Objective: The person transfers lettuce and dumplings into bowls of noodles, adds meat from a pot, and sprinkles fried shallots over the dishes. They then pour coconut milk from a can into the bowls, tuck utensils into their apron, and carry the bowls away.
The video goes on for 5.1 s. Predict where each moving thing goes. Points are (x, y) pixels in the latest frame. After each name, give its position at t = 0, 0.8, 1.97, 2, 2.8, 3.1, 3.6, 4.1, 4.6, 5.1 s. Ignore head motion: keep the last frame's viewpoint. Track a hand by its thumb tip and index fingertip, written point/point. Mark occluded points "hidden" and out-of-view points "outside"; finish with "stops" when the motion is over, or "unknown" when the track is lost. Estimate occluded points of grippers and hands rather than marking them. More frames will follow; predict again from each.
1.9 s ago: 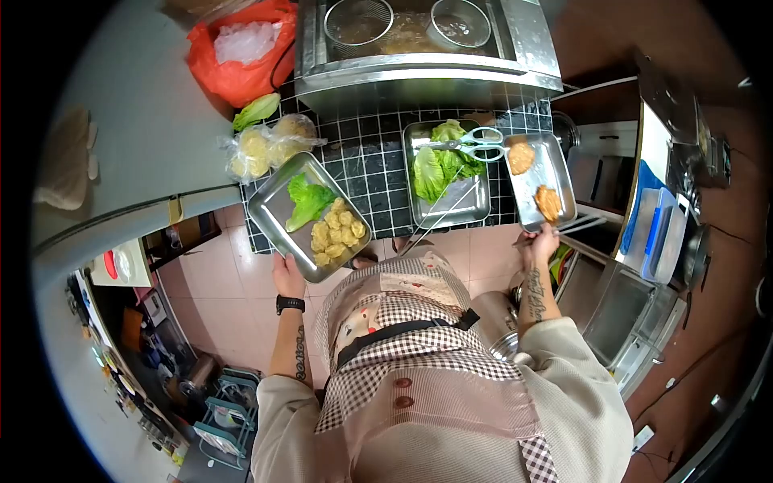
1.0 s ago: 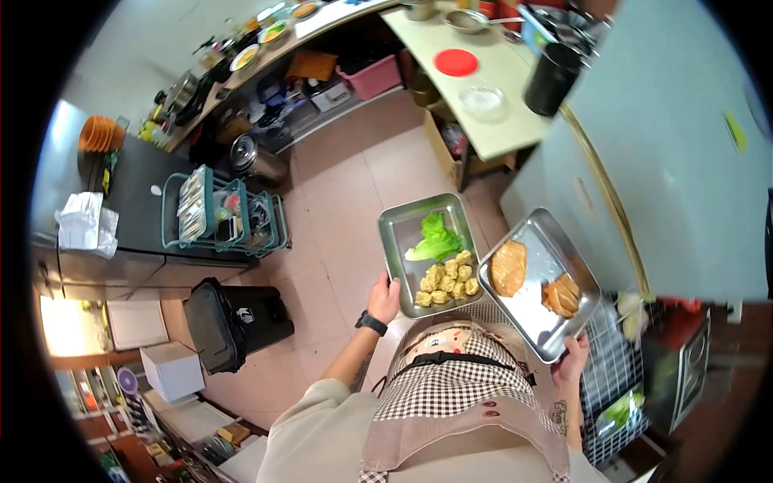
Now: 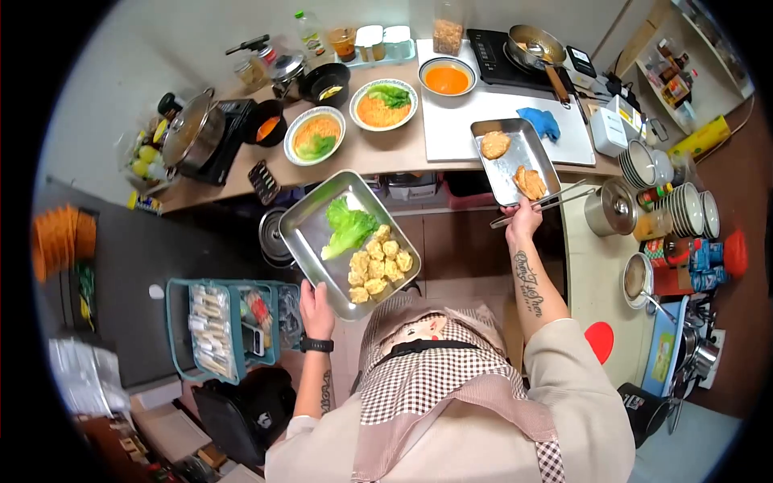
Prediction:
large steel tray: (350, 244) (402, 80) (381, 102) (382, 102) (408, 107) (394, 112) (398, 102) (402, 72) (406, 50) (409, 44)
metal tongs: (546, 203) (469, 73) (482, 100) (481, 99) (449, 70) (480, 60) (483, 79) (459, 75) (460, 84) (453, 90)
large lettuce leaf: (349, 234) (407, 77) (448, 83) (447, 83) (446, 58) (446, 58) (446, 58) hidden hidden hidden
small lettuce leaf: (338, 213) (407, 52) (379, 73) (379, 73) (407, 61) (435, 46) (455, 67) (468, 36) stops
pile of dumplings: (378, 264) (421, 111) (404, 133) (404, 133) (424, 142) (413, 145) (415, 134) (423, 102) (429, 81) (440, 77)
sliced meat cutlet: (529, 182) (527, 153) stops
left hand: (320, 284)/(320, 283) (373, 98)/(368, 103) (348, 120)/(345, 124) (349, 120)/(345, 124) (370, 121)/(366, 127) (359, 128)/(355, 134) (365, 117)/(360, 122) (382, 89)/(374, 89) (392, 68)/(378, 64) (399, 62)/(384, 55)
right hand: (521, 197)/(524, 199) (499, 84)/(500, 77) (507, 102)/(509, 102) (507, 104)/(508, 103) (489, 63)/(480, 61) (517, 60)/(514, 58) (514, 83)/(512, 82) (491, 88)/(490, 79) (485, 99)/(482, 88) (478, 108)/(477, 97)

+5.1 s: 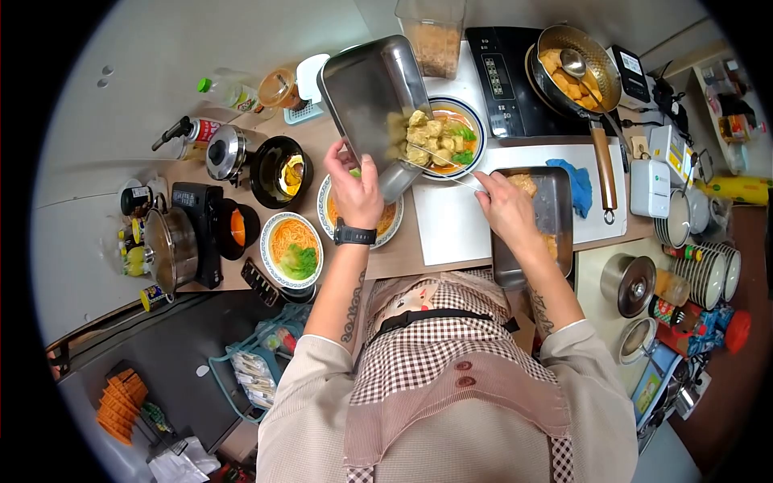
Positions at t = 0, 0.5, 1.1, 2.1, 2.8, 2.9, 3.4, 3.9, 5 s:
large steel tray: (376, 115) (388, 106) (379, 103) (361, 109) (322, 149) (310, 158) (483, 216) (641, 395) outside
metal tongs: (447, 165) (453, 167) (470, 163) (485, 164) (496, 164) (485, 173) (578, 244) (584, 384) (533, 470)
pile of dumplings: (429, 139) (439, 142) (445, 141) stops
left hand: (367, 157)/(344, 142) (371, 153)/(346, 136) (364, 153)/(336, 137) (350, 166)/(321, 150) (325, 196)/(306, 186) (320, 199)/(304, 189) (402, 209)/(400, 188) (583, 320)/(589, 302) (548, 365)/(547, 358)
right hand: (480, 193)/(479, 174) (489, 190)/(487, 171) (504, 190)/(503, 173) (518, 188)/(517, 178) (522, 189)/(521, 175) (515, 203)/(516, 189) (557, 286)/(565, 272) (571, 377)/(567, 378) (539, 462)/(538, 462)

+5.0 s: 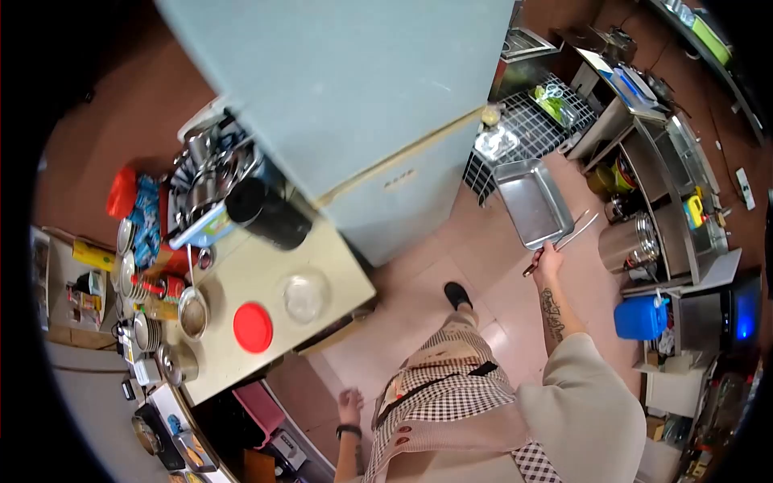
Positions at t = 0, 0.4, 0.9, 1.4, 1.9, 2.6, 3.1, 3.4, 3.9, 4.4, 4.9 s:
large steel tray: (533, 203) (541, 122) (545, 131) hidden hidden hidden hidden hidden hidden hidden hidden
metal tongs: (563, 242) (562, 167) (513, 263) (390, 411) (297, 472) outside (238, 481) (203, 464) (187, 447) (183, 465) (177, 457)
tofu puff: hidden hidden hidden hidden hidden hidden hidden hidden hidden (191, 479) outside
left hand: (354, 390)/(352, 389) (403, 392)/(397, 395) (494, 425)/(488, 429) (504, 446)/(510, 442) outside outside outside outside outside outside outside
right hand: (544, 242)/(544, 247) (550, 166)/(549, 173) (515, 287)/(520, 290) (401, 409)/(408, 411) (305, 469)/(304, 463) outside (245, 482)/(242, 476) (205, 463)/(201, 456) (179, 439)/(181, 436) (174, 454)/(176, 451) (169, 446)/(171, 445)

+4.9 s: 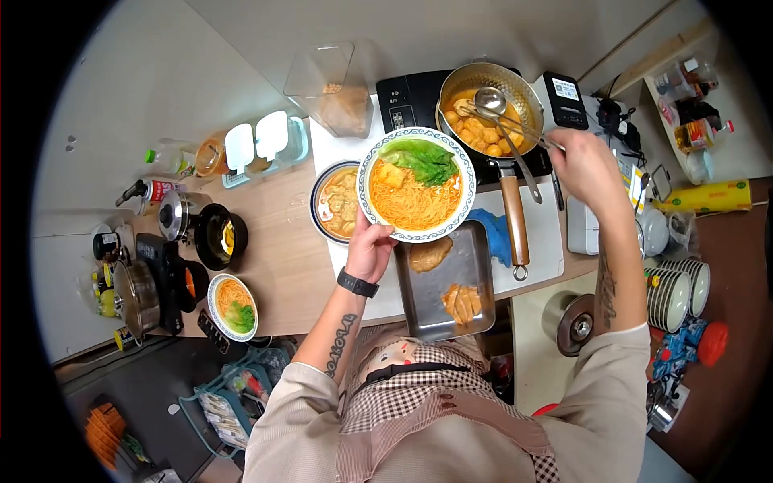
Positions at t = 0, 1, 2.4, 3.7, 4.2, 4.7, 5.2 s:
metal tongs: (513, 126) (444, 202) (524, 142) (501, 123) (531, 148) (525, 143) (500, 206)
patterned bowl of noodles with dark greens: (415, 184) (419, 182) (410, 175) (400, 177) (403, 168) (402, 174) (398, 193)
tofu puff: (391, 175) (397, 171) (386, 167) (376, 170) (378, 160) (379, 166) (375, 183)
left hand: (388, 227)/(376, 189) (394, 224)/(378, 188) (387, 220)/(372, 184) (378, 223)/(363, 188) (380, 213)/(364, 177) (380, 219)/(364, 182) (372, 237)/(361, 198)
right hand: (559, 149)/(555, 145) (504, 216)/(500, 206) (563, 148)/(554, 142) (543, 133)/(535, 128) (576, 164)/(568, 151) (572, 147)/(569, 144) (557, 231)/(549, 214)

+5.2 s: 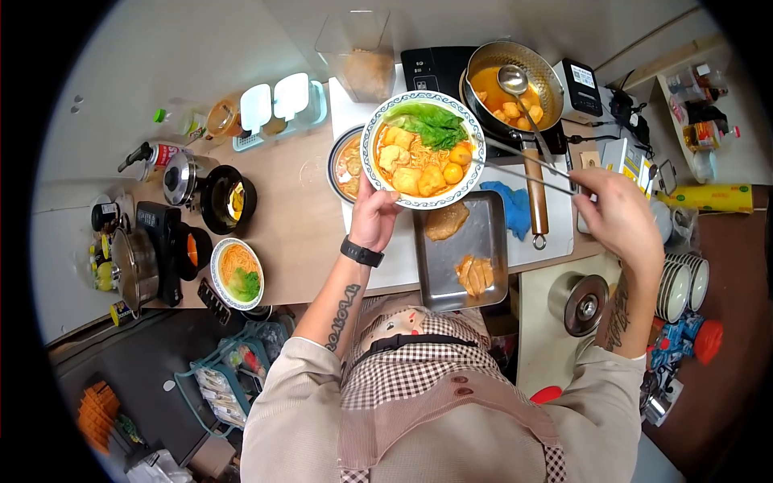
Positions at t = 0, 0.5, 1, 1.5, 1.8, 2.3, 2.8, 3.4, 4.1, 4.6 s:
metal tongs: (529, 167) (496, 223) (520, 268) (482, 276) (472, 272) (491, 265) (417, 237) (389, 230) (387, 232) (426, 251)
patterned bowl of noodles with dark greens: (423, 150) (397, 180) (368, 201) (368, 214) (369, 210) (372, 218) (380, 224) (374, 232) (369, 240) (336, 255)
sliced meat cutlet: (475, 274) (475, 274) (477, 263) (450, 273) (447, 269) (464, 252) (383, 224) (359, 240) (358, 244) (338, 251)
tofu puff: (399, 139) (369, 169) (343, 191) (343, 204) (345, 200) (345, 208) (347, 216) (338, 225) (332, 235) (303, 258)
left hand: (393, 193)/(381, 155) (366, 223)/(359, 188) (338, 244)/(333, 209) (339, 256)/(333, 224) (340, 252)/(335, 220) (345, 262)/(336, 224) (354, 270)/(343, 228) (347, 276)/(335, 235) (342, 284)/(331, 243) (324, 297)/(313, 269)
right hand: (583, 194)/(575, 178) (556, 263)/(553, 243) (555, 282)/(555, 283) (520, 279)/(517, 276) (512, 271)/(504, 272) (535, 283)/(528, 281) (464, 263)/(468, 252) (457, 243)/(435, 220) (461, 221)/(423, 201) (470, 283)/(464, 262)

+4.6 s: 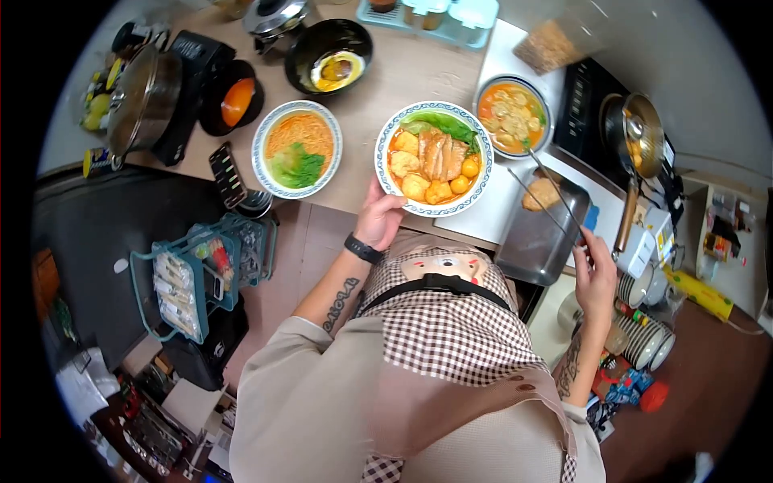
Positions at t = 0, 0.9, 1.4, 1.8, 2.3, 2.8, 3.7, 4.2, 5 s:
metal tongs: (550, 202) (501, 220) (494, 220) (497, 221) (541, 174) (661, 160) (667, 146) (656, 156) (672, 160)
patterned bowl of noodles with dark greens: (434, 158) (452, 159) stops
patterned bowl of noodles with pale lettuce: (297, 149) (315, 169) (320, 171) (310, 174) (327, 153) (449, 98) (594, 117) (602, 121) (600, 119)
sliced meat cutlet: (441, 156) (459, 159) stops
tofu puff: (406, 142) (411, 163) (411, 163) (411, 163) hidden hidden hidden hidden hidden
fish ball: hidden hidden hidden hidden hidden hidden (656, 126) (639, 122) (620, 117)
left hand: (402, 199)/(394, 162) (344, 209)/(340, 193) (335, 207)/(315, 198) (322, 210)/(305, 198) (313, 206)/(308, 174) (417, 138)/(409, 106) (575, 130)/(561, 97) (580, 131)/(570, 101) (575, 132)/(563, 98)
right hand: (579, 250)/(583, 229) (543, 259)/(542, 235) (537, 259)/(535, 234) (541, 259)/(538, 234) (574, 226)/(577, 201) (680, 188)/(679, 186) (679, 179)/(676, 175) (674, 195)/(674, 186) (691, 196)/(687, 188)

